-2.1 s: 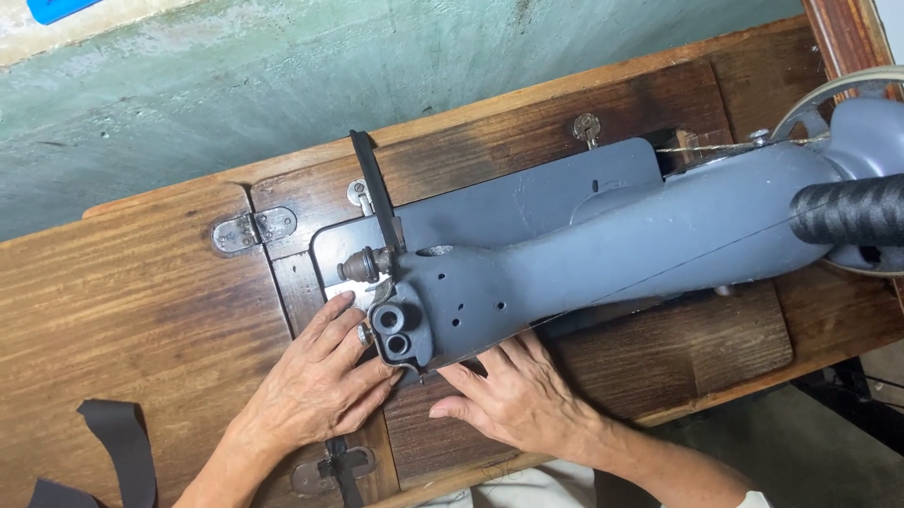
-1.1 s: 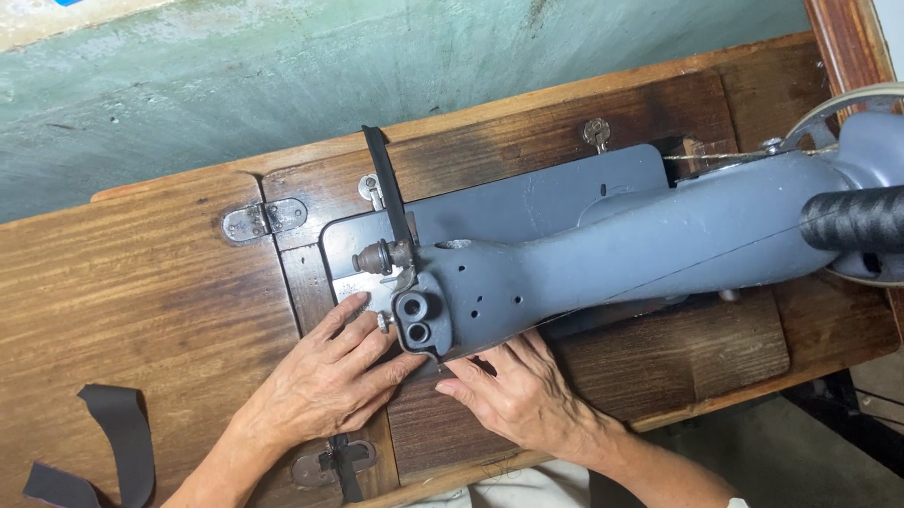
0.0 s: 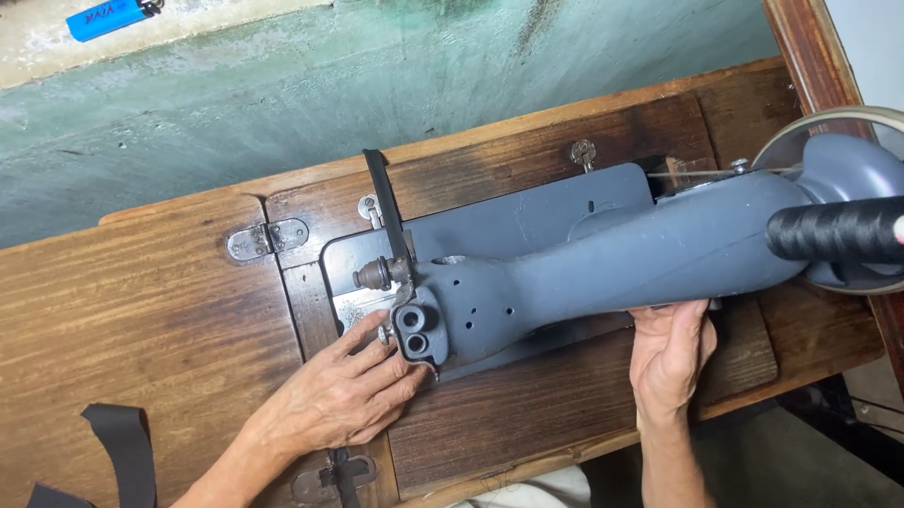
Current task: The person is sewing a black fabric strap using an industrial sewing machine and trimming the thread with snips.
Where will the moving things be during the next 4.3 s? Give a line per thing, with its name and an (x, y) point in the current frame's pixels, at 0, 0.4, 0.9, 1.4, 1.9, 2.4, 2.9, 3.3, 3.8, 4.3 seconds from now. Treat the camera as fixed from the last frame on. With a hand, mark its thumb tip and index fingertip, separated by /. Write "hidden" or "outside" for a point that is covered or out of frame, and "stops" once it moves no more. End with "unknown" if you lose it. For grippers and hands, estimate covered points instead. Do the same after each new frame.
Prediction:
narrow black fabric strap: (387, 209) (390, 209) (389, 210) (389, 209) (389, 207) (386, 185) (317, 288) (247, 435) (483, 348) (426, 411)
left hand: (406, 396)/(422, 368) (406, 387)/(406, 364) (399, 372)/(404, 342) (400, 362)/(398, 344) (399, 365)/(397, 344) (367, 282)/(394, 230) (347, 321)/(345, 312) outside outside outside
right hand: (700, 302)/(691, 252) (687, 297)/(681, 246) (687, 296)/(685, 245) (683, 294)/(682, 247) (680, 297)/(641, 288) (626, 312)/(603, 353) (557, 345)/(548, 372) (495, 411)/(477, 402) (505, 473)/(519, 443) outside

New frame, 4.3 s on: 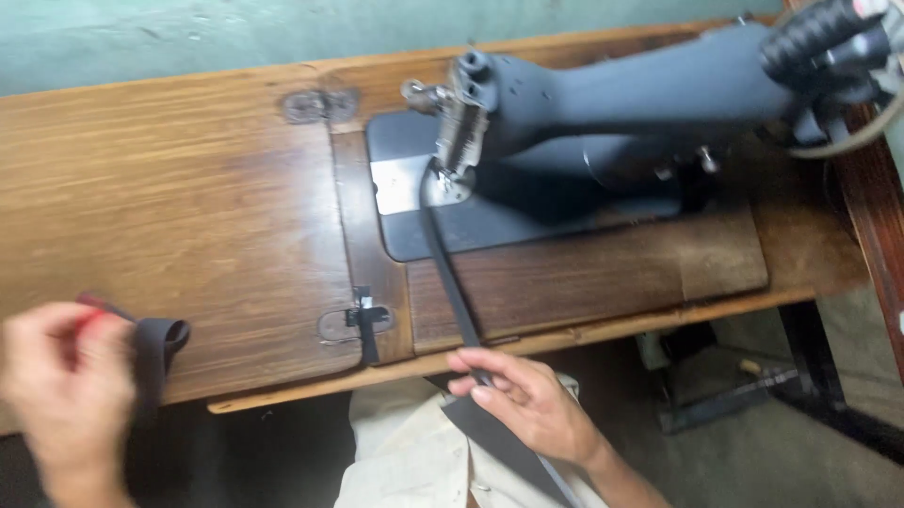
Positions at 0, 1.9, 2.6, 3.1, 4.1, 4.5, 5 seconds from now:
narrow black fabric strap: (449, 279) (416, 82) stops
wide black fabric strip: (155, 350) (155, 350) (155, 350) (422, 353) (453, 265) (448, 262) (445, 273)
red thread snips: (96, 315) (232, 292) stops
right hand: (475, 394)/(458, 358) (295, 283)/(308, 262) (354, 422)/(329, 402) (439, 414)/(431, 414) (463, 246)/(482, 232) (488, 234)/(470, 218) (467, 272)/(458, 250)

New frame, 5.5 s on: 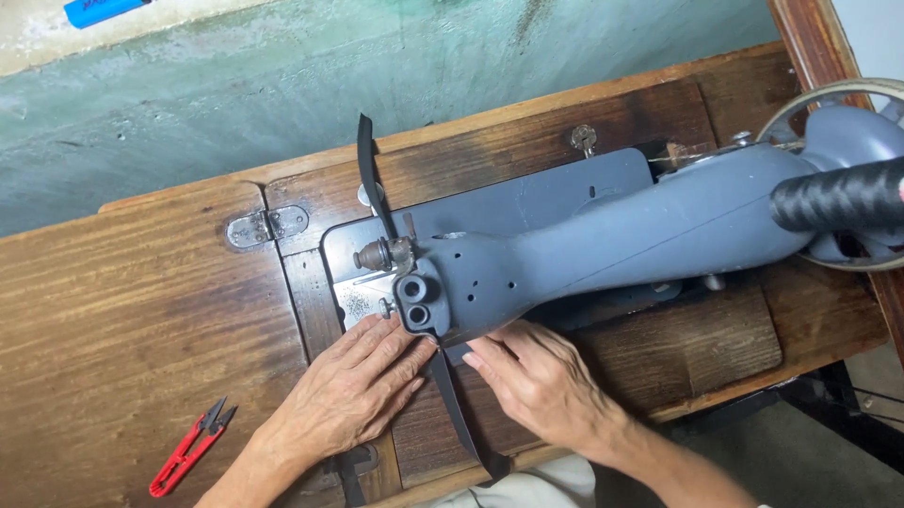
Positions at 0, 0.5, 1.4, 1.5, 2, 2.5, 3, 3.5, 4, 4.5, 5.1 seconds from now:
wide black fabric strip: (458, 412) (455, 409) (451, 409) (450, 408) (451, 403) (449, 407) (446, 391) (443, 380) (442, 382) (436, 385) (431, 380)
left hand: (422, 380)/(431, 342) (419, 377)/(431, 341) (414, 373)/(416, 339) (413, 373)/(416, 336) (414, 371)/(415, 332) (413, 370)/(413, 331) (409, 373)/(410, 336) (414, 387)/(425, 353) (409, 389)/(429, 353) (407, 389)/(427, 355) (407, 373)/(413, 351)
right hand: (471, 355)/(470, 337) (454, 336)/(450, 324) (405, 197)/(373, 154) (394, 178)/(359, 139) (546, 322)/(565, 345) (668, 281)/(631, 290) (412, 470)/(458, 369) (471, 414)/(449, 399) (454, 415)/(444, 395) (457, 414)/(439, 399) (453, 408)/(434, 392)

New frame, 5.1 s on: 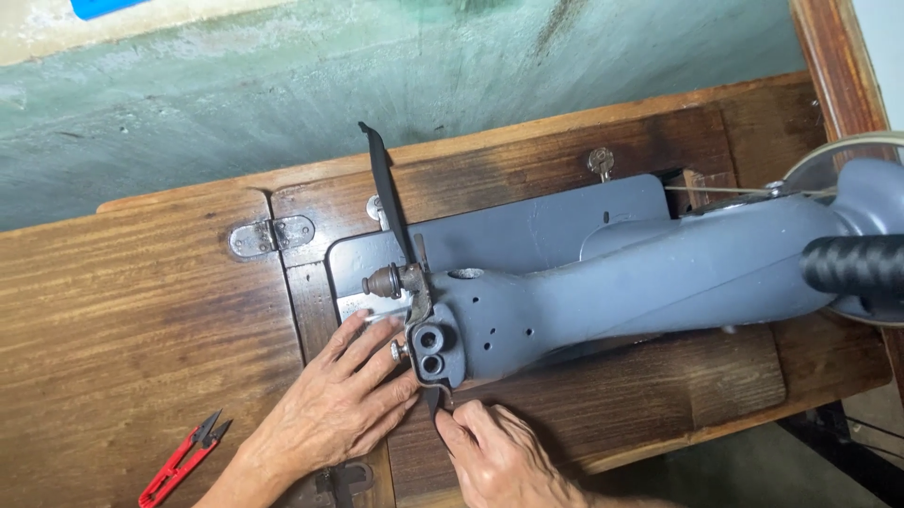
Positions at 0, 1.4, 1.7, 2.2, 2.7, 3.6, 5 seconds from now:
left hand: (411, 396)/(418, 373) (412, 415)/(426, 391) (411, 407)/(421, 384) stops
right hand: (457, 434)/(437, 416) (443, 414)/(446, 413) (439, 416)/(440, 409) (440, 408)/(450, 423) (460, 411)/(445, 398) (441, 412)/(440, 400) (465, 408)/(441, 389)

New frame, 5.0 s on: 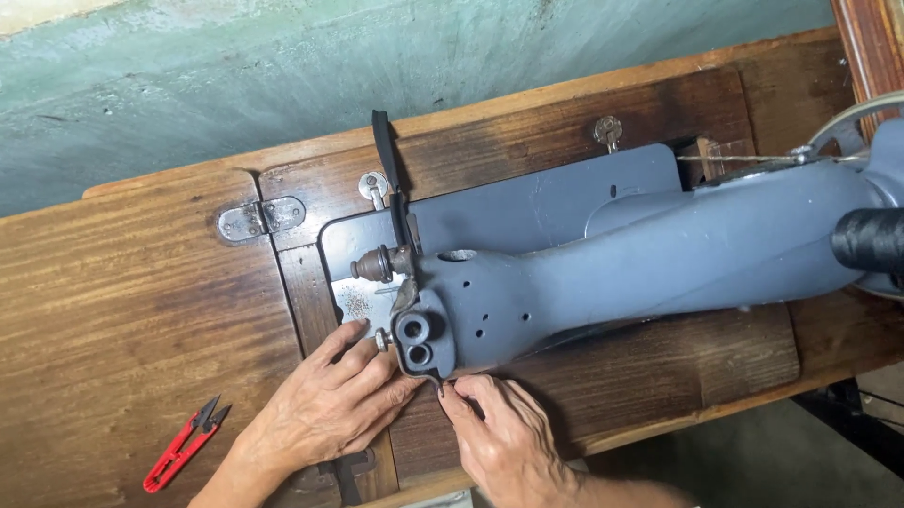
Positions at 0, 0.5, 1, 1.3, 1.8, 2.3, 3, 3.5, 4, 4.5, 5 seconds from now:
wide black fabric strip: (435, 382) (437, 400) (439, 400) (435, 396) (441, 389) (445, 390) (439, 387) (439, 386) (441, 382) (402, 239) (400, 231)
left hand: (407, 397)/(418, 372) (405, 393)/(401, 381) (405, 404)/(428, 373) (406, 402)/(432, 372) (409, 395)/(421, 373) (411, 386)/(419, 362) (411, 394)/(415, 370) (411, 395)/(422, 374) (408, 399)/(425, 372) (409, 390)/(422, 365) (414, 381)/(412, 354)
right hand: (467, 401)/(442, 383) (454, 398)/(440, 395) (439, 397)/(437, 394) (441, 397)/(438, 394) (432, 404)/(442, 396) (436, 390)/(452, 402) (466, 398)/(442, 384) (465, 389)/(446, 390) (444, 397)/(445, 387) (447, 388)/(444, 386) (445, 384)/(448, 388)

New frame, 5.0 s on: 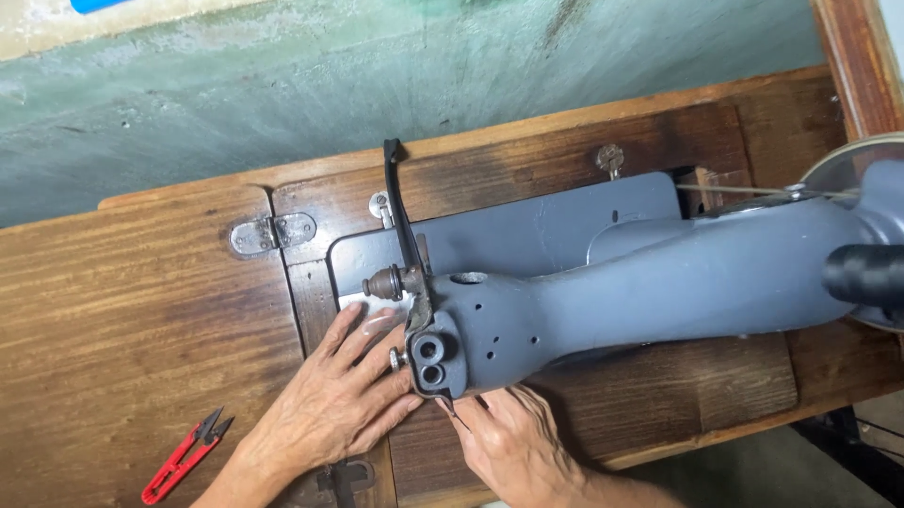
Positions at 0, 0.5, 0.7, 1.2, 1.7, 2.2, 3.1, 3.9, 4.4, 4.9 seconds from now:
wide black fabric strip: (408, 247) (405, 239) (406, 233) (405, 231) (406, 230) (406, 233) (404, 228) (400, 219) stops
left hand: (418, 394)/(417, 368) (417, 389)/(405, 372) (417, 398)/(416, 378) (411, 399)/(410, 387) (410, 399)/(407, 389) (409, 408)/(429, 383) (414, 397)/(418, 384) (414, 380)/(403, 368) (411, 396)/(416, 376) (408, 395)/(409, 380)
right hand: (448, 398)/(451, 402) (468, 401)/(453, 403) (480, 398)/(450, 395) (470, 400)/(444, 391) (468, 403)/(449, 399) (441, 407)/(456, 409) (429, 406)/(471, 415) (425, 396)/(476, 417) (446, 409)/(452, 394) (448, 406)/(450, 393)

